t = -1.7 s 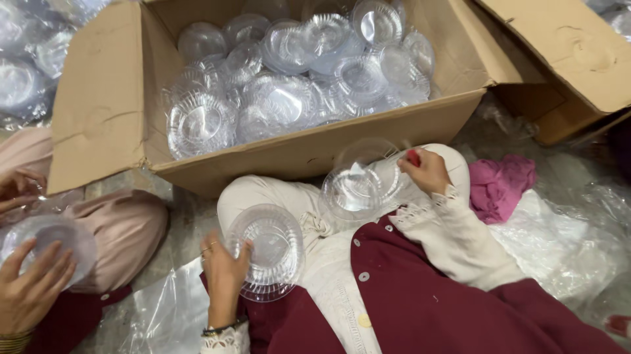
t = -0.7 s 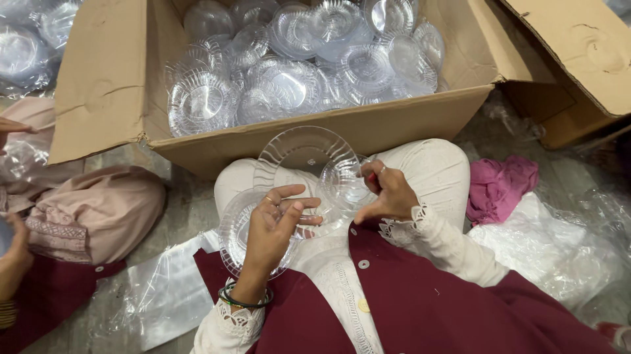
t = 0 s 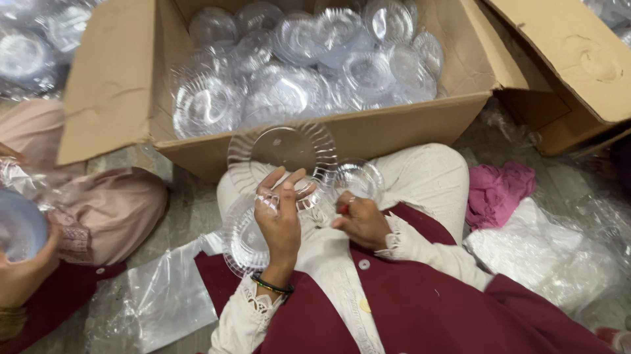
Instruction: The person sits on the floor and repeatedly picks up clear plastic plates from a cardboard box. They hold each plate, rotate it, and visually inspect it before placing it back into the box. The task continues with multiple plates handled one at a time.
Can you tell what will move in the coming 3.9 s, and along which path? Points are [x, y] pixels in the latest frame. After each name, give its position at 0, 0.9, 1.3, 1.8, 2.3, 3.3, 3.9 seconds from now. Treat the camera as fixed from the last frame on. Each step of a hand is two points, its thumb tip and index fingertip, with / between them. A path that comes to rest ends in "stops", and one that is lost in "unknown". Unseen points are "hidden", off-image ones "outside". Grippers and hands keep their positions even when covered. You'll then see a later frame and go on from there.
small red-handled knife: [343, 207] [364, 163] [353, 176] [324, 201] [350, 151] [359, 156] [350, 172]
clear fluted plastic plate: [283, 167] [299, 170] [298, 166] [293, 152] [307, 173] [305, 144] [313, 131]
left hand: [288, 186]/[285, 174] [275, 175]/[283, 174] [278, 169]/[285, 168] [275, 166]/[282, 156] [277, 168]/[289, 165] [282, 149]/[294, 150] [300, 152]/[309, 141]
right hand: [332, 219]/[341, 208] [349, 184]/[354, 160] [337, 211]/[352, 178] [312, 219]/[325, 198] [341, 159]/[344, 160] [344, 185]/[357, 154] [329, 182]/[345, 169]

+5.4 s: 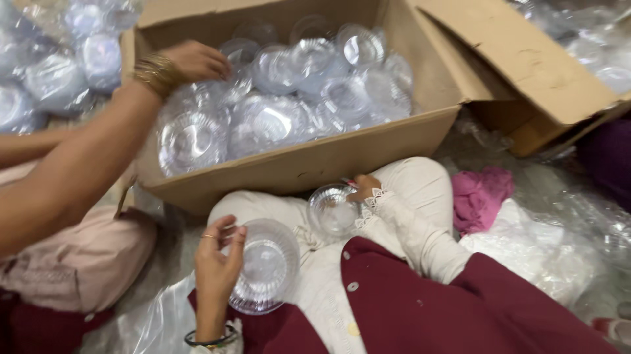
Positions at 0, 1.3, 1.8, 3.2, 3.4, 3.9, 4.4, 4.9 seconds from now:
small red-handled knife: [352, 184] [364, 189] [330, 206] [345, 200] [346, 196] [355, 191] [347, 180] [334, 201]
clear fluted plastic plate: [335, 208] [294, 187] [289, 181] [299, 191] [298, 189] [293, 185] [291, 194] [263, 209]
left hand: [242, 230]/[231, 219] [284, 210]/[285, 198] [284, 205]/[284, 193] [276, 188]/[283, 182] [274, 189]/[278, 181] [271, 194]/[278, 180] [264, 195]/[274, 194] [243, 218]/[230, 206]
right hand: [345, 199]/[355, 183] [356, 196]/[356, 183] [318, 220]/[329, 209] [333, 217]/[344, 199] [334, 216]/[348, 195] [339, 193]/[340, 188] [330, 192]/[342, 169] [324, 220]/[330, 209]

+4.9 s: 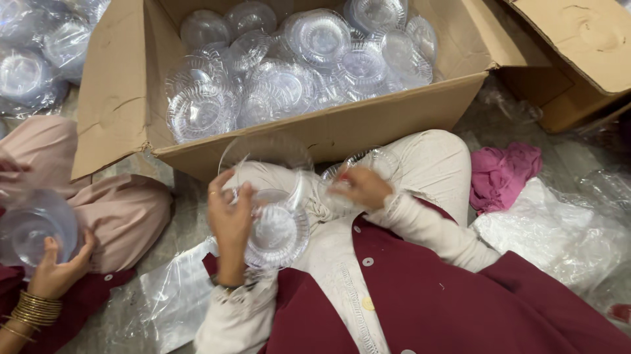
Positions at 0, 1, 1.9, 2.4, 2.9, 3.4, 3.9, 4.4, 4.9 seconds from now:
small red-handled knife: [342, 173] [384, 163] [372, 195] [380, 194] [378, 210] [376, 225] [374, 235] [372, 238] [367, 220]
clear fluted plastic plate: [266, 177] [266, 228] stops
clear fluted plastic plate: [347, 187] [312, 149] [303, 169] [323, 231] [325, 241] [318, 252] [315, 255] [310, 249] [307, 224]
left hand: [249, 186]/[236, 175] [295, 162]/[294, 151] [280, 176]/[277, 162] [300, 214]/[308, 203] [301, 223]/[310, 214] [293, 233]/[302, 222] [288, 237]/[297, 225] [285, 235]/[292, 224] [278, 215]/[284, 202]
right hand: [332, 192]/[339, 181] [382, 161]/[376, 158] [358, 217]/[370, 197] [384, 243]/[379, 198] [390, 253]/[380, 215] [383, 270]/[374, 226] [378, 277]/[375, 239] [370, 278]/[369, 236] [360, 260]/[367, 220]

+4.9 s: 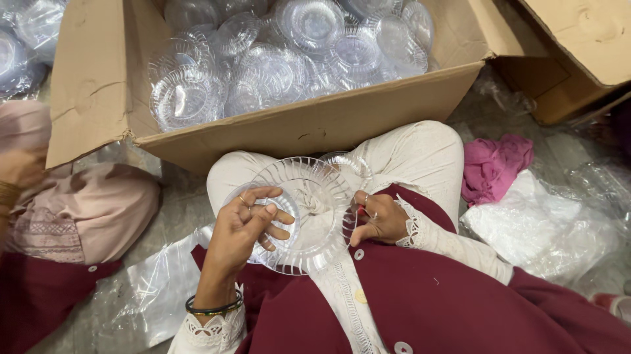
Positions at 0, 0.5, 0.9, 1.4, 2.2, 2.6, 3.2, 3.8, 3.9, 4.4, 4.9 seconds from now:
small red-handled knife: [361, 210] [362, 191] [364, 187] [361, 187] [387, 158] [388, 167] [382, 174] [372, 171] [364, 174] [356, 169] [351, 166]
clear fluted plastic plate: [301, 215] [304, 193] [305, 183] [302, 177] [322, 132] [327, 140] [327, 150] [319, 142] [315, 141] [308, 132] [303, 130]
left hand: [271, 206]/[277, 193] [274, 192]/[276, 177] [275, 186]/[276, 171] [276, 182]/[275, 167] [298, 138]/[293, 118] [303, 147]/[299, 131] [309, 155]/[304, 140] [306, 155]/[298, 140] [302, 153]/[292, 138] [300, 149]/[286, 136] [296, 150]/[276, 136]
right hand: [354, 250]/[361, 211] [351, 236]/[357, 188] [352, 222]/[356, 180] [346, 219]/[356, 183] [362, 194]/[387, 159] [363, 196]/[388, 166] [360, 194]/[384, 170] [347, 193]/[373, 175] [341, 190]/[367, 173] [332, 187]/[359, 167] [326, 184]/[352, 162]

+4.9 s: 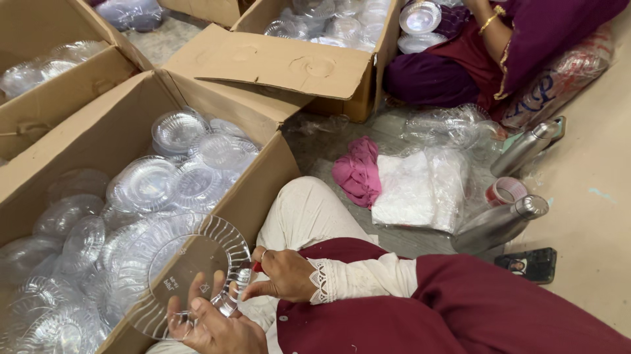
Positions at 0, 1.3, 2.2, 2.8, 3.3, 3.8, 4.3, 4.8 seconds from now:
small red-handled knife: [256, 266] [286, 201] [270, 250] [254, 261] [244, 264] [257, 252] [271, 268] [265, 250]
clear fluted plastic plate: [190, 277] [230, 262] [207, 277] [186, 280] [184, 287] [187, 262] [177, 271] [189, 274]
left hand: [195, 300]/[172, 303] [210, 271]/[224, 259] [187, 300]/[196, 285] [177, 313]/[177, 297] [175, 306]/[175, 290] [191, 290]/[188, 270] [186, 298]/[181, 279] [191, 311]/[190, 289]
right hand: [245, 301]/[257, 261] [277, 228]/[271, 203] [269, 282]/[272, 251] [251, 298]/[255, 262] [235, 296]/[245, 262] [246, 281]/[252, 244] [265, 299]/[272, 271] [263, 284]/[266, 251]

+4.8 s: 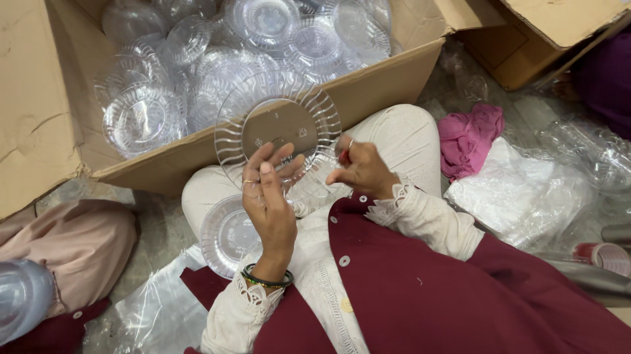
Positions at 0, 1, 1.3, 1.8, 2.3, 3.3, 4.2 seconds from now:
small red-handled knife: [343, 155] [384, 120] [365, 140] [461, 98] [428, 113] [347, 158] [363, 125]
clear fluted plastic plate: [278, 132] [246, 240] [243, 238] [243, 238] [243, 238] [243, 238] hidden
clear fluted plastic plate: hidden [337, 145] [299, 164] [266, 174] [265, 174] [288, 206] [247, 234]
clear fluted plastic plate: hidden [339, 143] [304, 159] [403, 79] [358, 104] [291, 202] [294, 146]
left hand: [265, 165]/[270, 146] [217, 230]/[184, 221] [264, 182]/[271, 165] [216, 193]/[244, 180] [207, 196]/[246, 175] [255, 196]/[267, 194] [200, 218]/[216, 217]
right hand: [325, 183]/[342, 157] [365, 130]/[372, 130] [347, 146]/[347, 149] [443, 89]/[448, 95] [401, 103]/[402, 108] [348, 184]/[332, 155] [342, 132]/[343, 131]

